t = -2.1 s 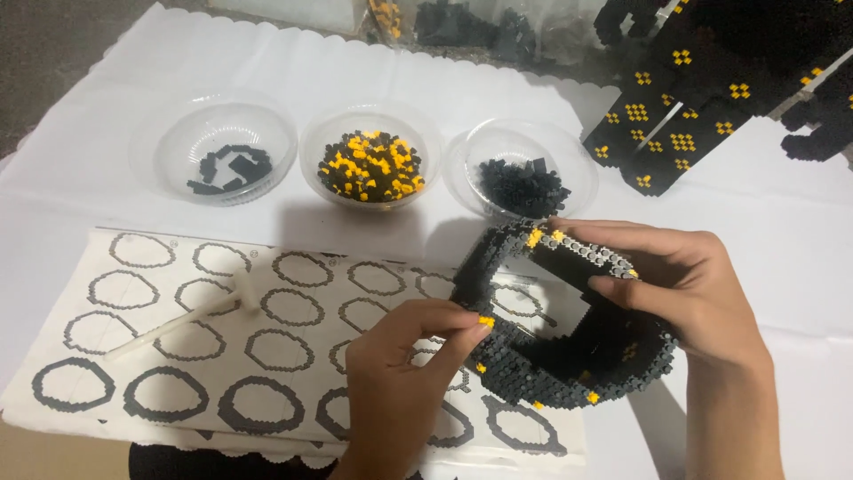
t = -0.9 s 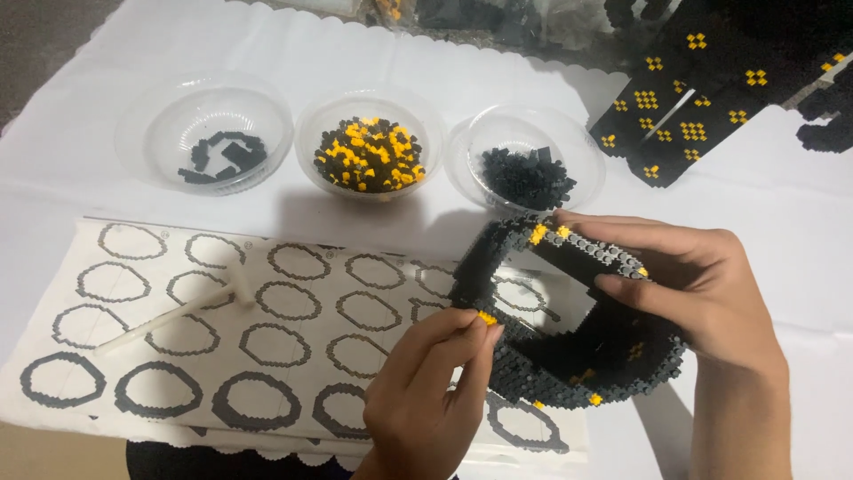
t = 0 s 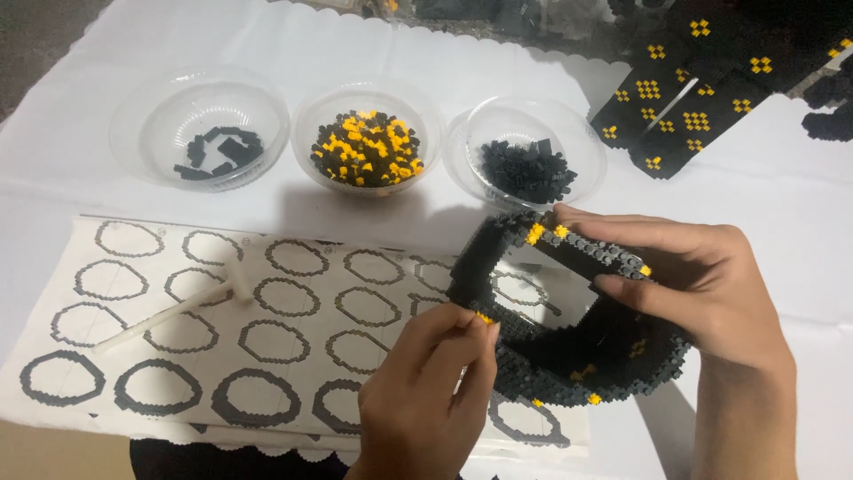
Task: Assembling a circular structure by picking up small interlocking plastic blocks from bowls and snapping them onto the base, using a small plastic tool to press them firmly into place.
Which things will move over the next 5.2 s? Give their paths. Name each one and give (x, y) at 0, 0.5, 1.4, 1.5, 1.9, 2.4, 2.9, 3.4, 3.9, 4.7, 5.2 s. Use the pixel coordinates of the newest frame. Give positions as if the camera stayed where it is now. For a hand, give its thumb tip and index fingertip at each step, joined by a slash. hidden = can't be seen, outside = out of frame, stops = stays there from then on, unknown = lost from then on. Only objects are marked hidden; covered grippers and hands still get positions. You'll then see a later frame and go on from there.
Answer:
black and yellow block ring: (569, 312) (569, 311) (569, 310) (568, 308) (571, 309) (538, 320) stops
small white plastic mallet: (176, 309) (176, 309) (176, 309) (176, 309) (199, 299) (223, 289) (433, 292) (442, 277) (455, 277) (462, 292) (205, 230)
left hand: (485, 322)/(479, 352) (487, 325)/(483, 340) (486, 319)/(475, 339) (488, 322)/(475, 335) (244, 301)/(236, 278) (202, 315)/(210, 292) (417, 296)/(434, 275) (406, 286)/(448, 260) (400, 290)/(447, 264) (385, 308)/(458, 272) (209, 250)/(213, 214)
right hand: (601, 289)/(579, 228) (599, 289)/(576, 228) (600, 286)/(576, 224) (599, 281)/(577, 221) (605, 264)/(585, 211) (576, 246)/(549, 201) (483, 345)/(500, 250) (489, 348)/(490, 267) (493, 349)/(487, 268) (491, 350)/(491, 262) (511, 356)/(515, 275)

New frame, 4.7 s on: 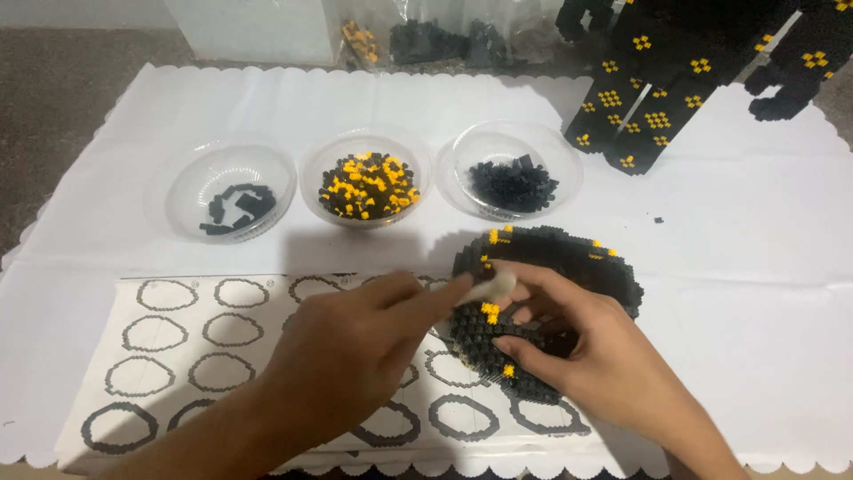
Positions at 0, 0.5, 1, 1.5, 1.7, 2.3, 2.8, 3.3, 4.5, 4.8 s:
black and yellow block ring: (545, 313) (541, 312) (541, 312) (545, 310) (550, 315) (560, 325) (560, 324) (560, 308) (557, 309) (548, 312)
small white plastic mallet: (469, 293) (249, 273) (217, 310) (193, 337) stops
tiny yellow interlocking block: (492, 319) (492, 320) (492, 320) (489, 319) (491, 326) (492, 353) (492, 338) (492, 325) (495, 311) (491, 314)
left hand: (407, 319)/(464, 279) (251, 291)/(251, 260) (234, 333)/(225, 293) (524, 395)/(443, 280) (524, 403)/(444, 281) (482, 355)/(450, 281) (490, 349)/(461, 289) (360, 161)/(368, 151) (310, 137)/(316, 134) (303, 134)/(312, 113)
right hand: (504, 346)/(492, 269) (520, 347)/(513, 276) (650, 215)/(617, 204) (603, 210)/(513, 231) (598, 216)/(513, 230) (609, 253)/(534, 239) (608, 261)/(536, 239) (586, 233)/(540, 219) (588, 231)/(525, 238) (574, 238)/(529, 239)

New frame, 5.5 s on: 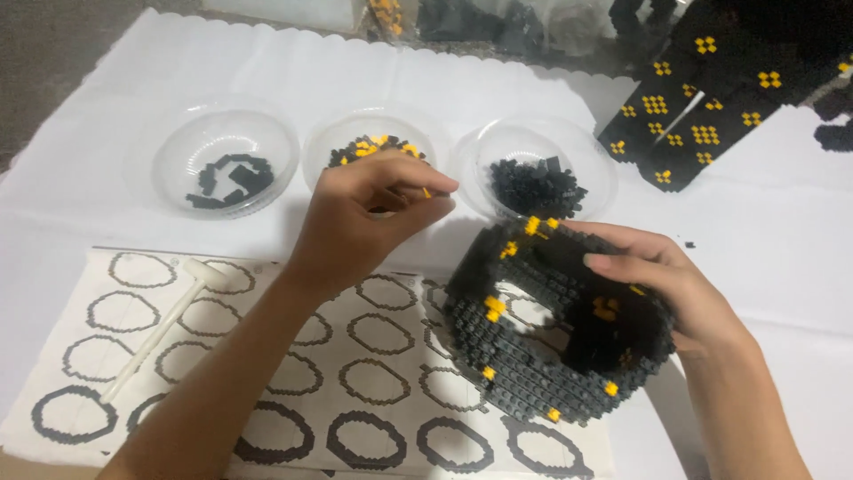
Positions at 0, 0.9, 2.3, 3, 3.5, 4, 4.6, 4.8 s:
tiny black and yellow block: (428, 193) hidden (472, 346) stops
left hand: (446, 206)/(450, 192) (469, 233)/(475, 217) (476, 356)/(464, 360) (479, 352)/(473, 360) (476, 360)/(472, 359) (470, 360)/(471, 364) (465, 357)/(467, 373) (460, 359)/(465, 373)
right hand: (591, 266)/(560, 228) (584, 259)/(543, 233) (599, 285)/(571, 231) (599, 283)/(568, 232) (599, 289)/(566, 235) (598, 293)/(564, 239) stops

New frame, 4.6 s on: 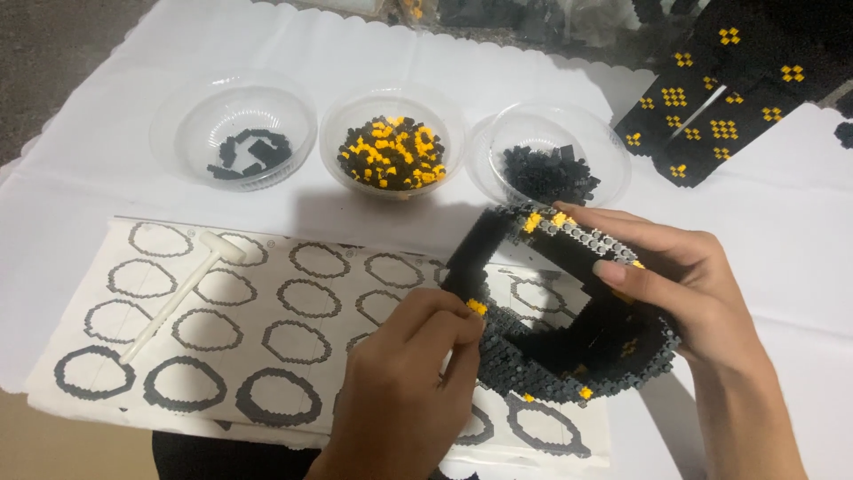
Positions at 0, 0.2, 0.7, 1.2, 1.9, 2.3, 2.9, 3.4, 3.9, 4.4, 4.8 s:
black and yellow block ring: (561, 304) (558, 303) (557, 302) (558, 300) (559, 297) (557, 297) (557, 298) (558, 299) (561, 309) (537, 318) (530, 319)
small white plastic mallet: (181, 289) (181, 289) (181, 289) (181, 289) (181, 289) (181, 289) (181, 289) (181, 289) (181, 289) (181, 289) (208, 272)
tiny black and yellow block: (477, 313) (476, 312) (471, 308) (471, 303) (472, 292) (472, 289) (470, 290) (470, 290) (482, 293) (468, 294) (467, 294)
left hand: (469, 325)/(470, 340) (464, 327)/(468, 339) (462, 322)/(463, 333) (471, 319)/(466, 326) (467, 301)/(460, 319) (473, 308)/(469, 310) (461, 301)/(456, 319) (469, 305)/(464, 314) (480, 308)/(473, 303) (288, 276)/(277, 247) (192, 294)/(216, 269)
right hand: (601, 275)/(574, 219) (600, 272)/(571, 216) (600, 270)/(570, 216) (599, 262)/(572, 212) (598, 253)/(573, 206) (598, 252)/(570, 205) (597, 256)/(566, 209) (596, 254)/(568, 207) (599, 250)/(563, 219) (570, 261)/(533, 232) (489, 352)/(488, 272)

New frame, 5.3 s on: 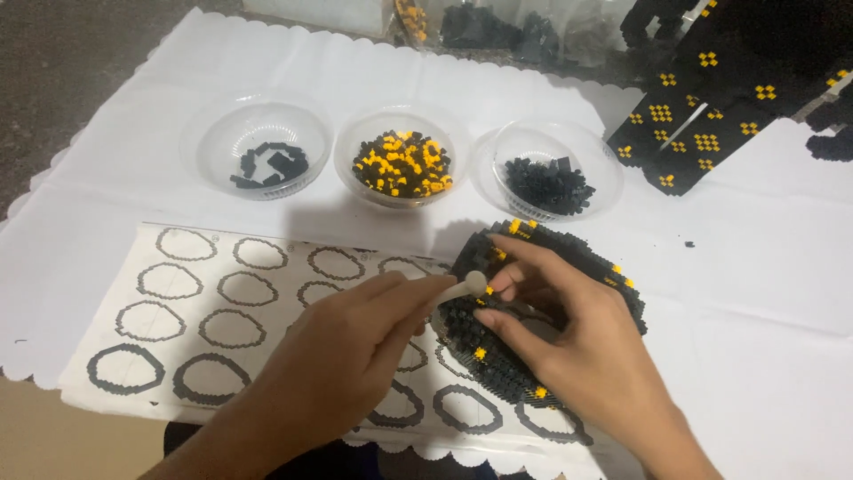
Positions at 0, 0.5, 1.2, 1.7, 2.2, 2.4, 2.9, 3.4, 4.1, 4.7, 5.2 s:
small white plastic mallet: (446, 295) (459, 290) (472, 277) (476, 276) (475, 285) (474, 285) (484, 277) (472, 290) (211, 268) (192, 292) (192, 292)
tiny black and yellow block: (482, 290) (482, 290) (482, 290) (482, 290) (482, 290) (482, 290) (482, 290) (482, 290) (482, 290) (473, 292) (461, 314)
left hand: (422, 314)/(454, 276) (433, 309)/(475, 270) (444, 294)/(479, 261) (446, 291)/(484, 258) (453, 294)/(483, 275) (452, 291)/(484, 274) (458, 286)/(494, 266) (450, 298)/(485, 277) (215, 275)/(209, 269) (486, 310)/(457, 244) (468, 323)/(449, 262)
right hand: (486, 317)/(487, 246) (482, 307)/(495, 235) (482, 307)/(499, 236) (481, 305)/(497, 234) (482, 311)/(499, 232) (483, 309)/(498, 233) (480, 310)/(497, 237) (483, 310)/(498, 234) (648, 306)/(649, 281) (616, 305)/(563, 270) (620, 303)/(616, 249)

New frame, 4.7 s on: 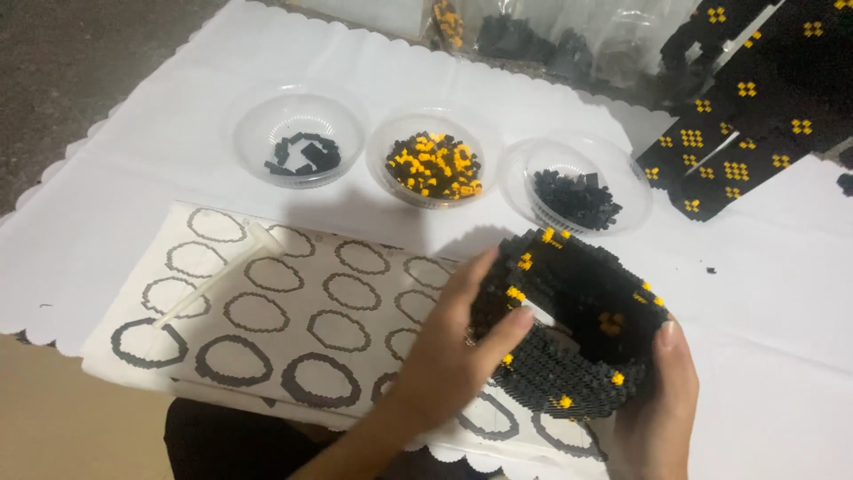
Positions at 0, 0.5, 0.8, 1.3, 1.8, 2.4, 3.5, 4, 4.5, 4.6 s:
black and yellow block ring: (568, 324) (584, 313) (572, 302) (578, 296) (578, 295) (579, 294) (595, 302) (583, 309) stops
tiny black and yellow block: (514, 296) (501, 318) (493, 317) (507, 315) (508, 313) (515, 314) (538, 312) (532, 314) (524, 335) (523, 335)
left hand: (532, 314)/(499, 247) (513, 326)/(494, 264) (504, 321)/(482, 263) (516, 323)/(489, 257) (513, 329)/(492, 260) (515, 329)/(499, 258) (545, 334)/(520, 256) (427, 103)/(428, 100) (417, 127)/(428, 130) (421, 135)/(434, 135)
right hand: (663, 320)/(604, 282) (668, 318)/(659, 265) (654, 300)/(635, 247) (683, 303)/(640, 246) (679, 299)/(639, 242) (664, 295)/(636, 238) (698, 286)/(663, 244) (683, 277)/(649, 245) (680, 293)/(645, 245) (675, 290)/(639, 244)

